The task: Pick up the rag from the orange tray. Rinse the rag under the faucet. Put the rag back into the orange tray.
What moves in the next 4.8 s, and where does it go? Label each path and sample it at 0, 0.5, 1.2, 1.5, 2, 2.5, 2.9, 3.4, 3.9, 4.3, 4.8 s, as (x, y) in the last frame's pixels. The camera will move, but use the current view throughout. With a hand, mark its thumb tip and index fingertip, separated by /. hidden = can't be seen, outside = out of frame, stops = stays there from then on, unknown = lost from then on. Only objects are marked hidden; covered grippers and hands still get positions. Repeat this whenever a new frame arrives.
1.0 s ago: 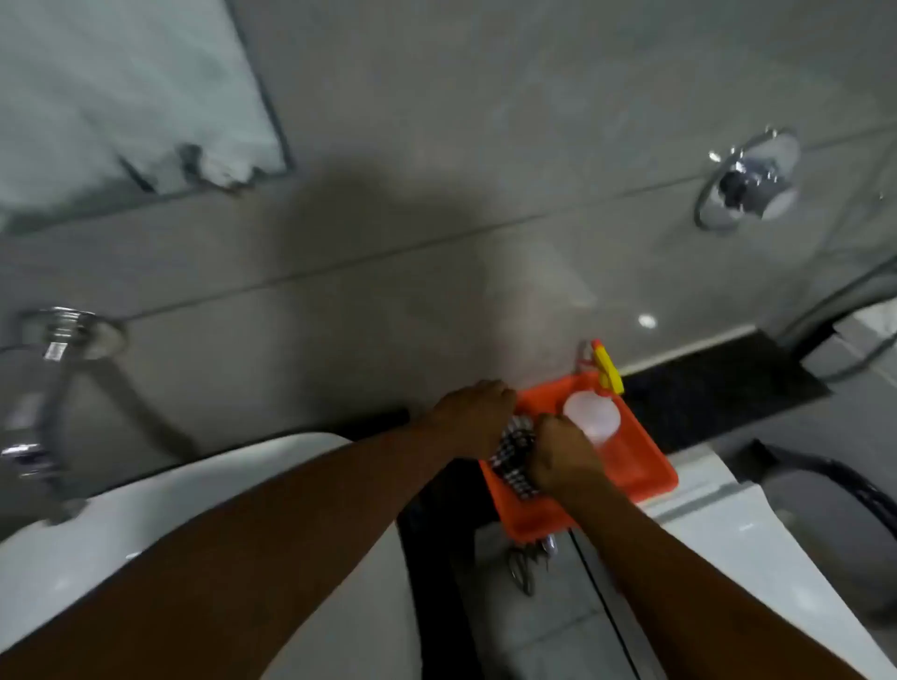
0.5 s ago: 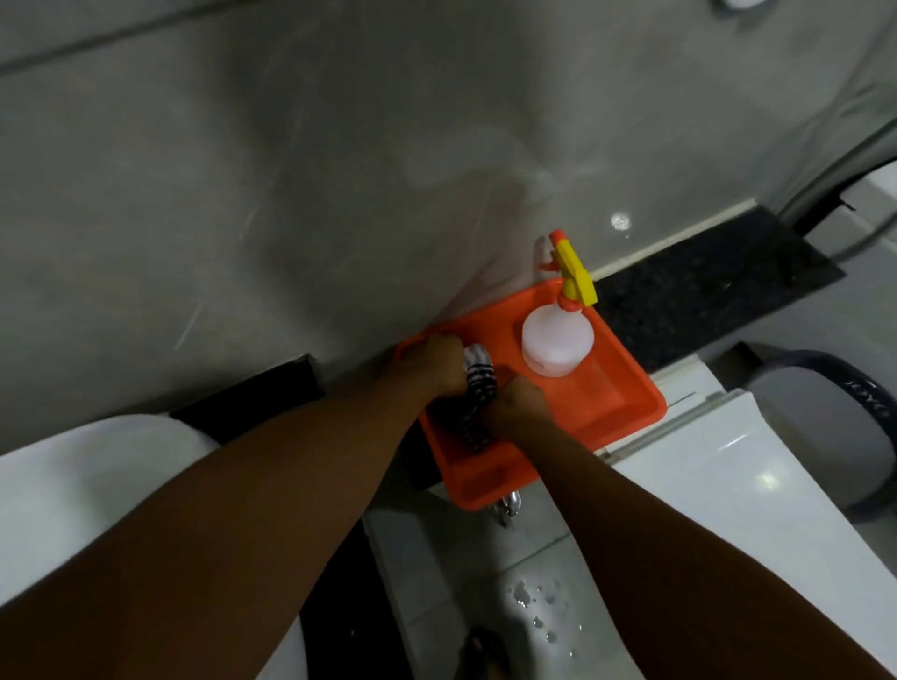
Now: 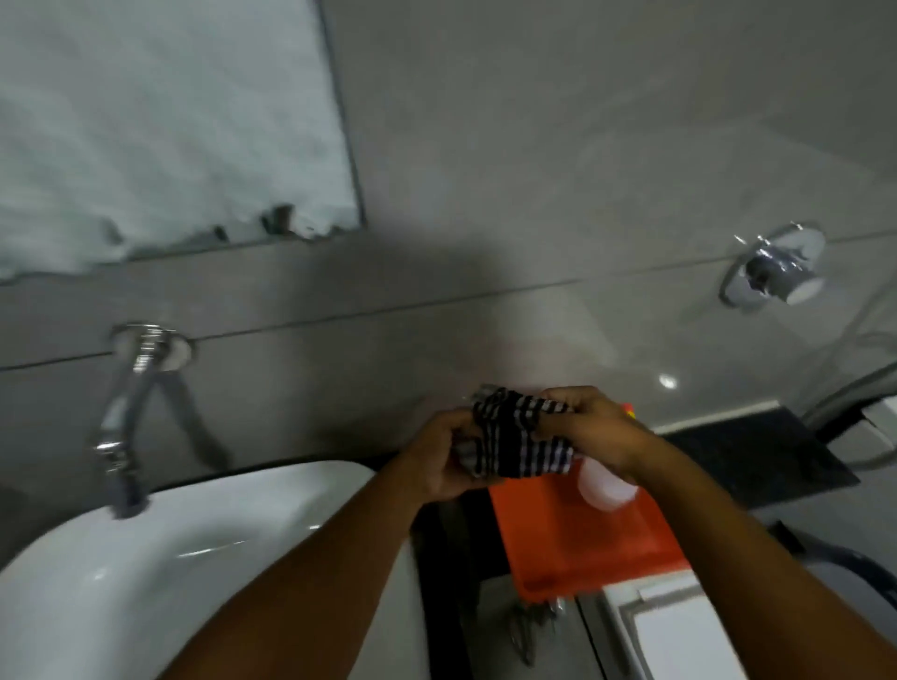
black and white checkered rag: (516, 436) (138, 403) (167, 371) (193, 345) (183, 366) (154, 488) (148, 445) (202, 355) (173, 452) (174, 538) (395, 501)
left hand: (485, 425)/(493, 430) (63, 409)/(75, 387) (130, 348)/(201, 361) (190, 353)/(187, 368) (191, 358)/(193, 378) (155, 497)/(177, 457) (154, 449)/(144, 424) (208, 395)/(188, 379) (178, 461)/(164, 433) (200, 532)/(215, 540) (360, 533)/(376, 508)
right hand: (540, 438)/(520, 424) (188, 400)/(190, 378) (260, 336)/(234, 292) (277, 336)/(246, 279) (270, 334)/(239, 274) (270, 340)/(240, 277) (272, 344)/(240, 279) (267, 348)/(238, 280) (266, 353)/(239, 281) (135, 490)/(182, 475) (443, 505)/(422, 469)

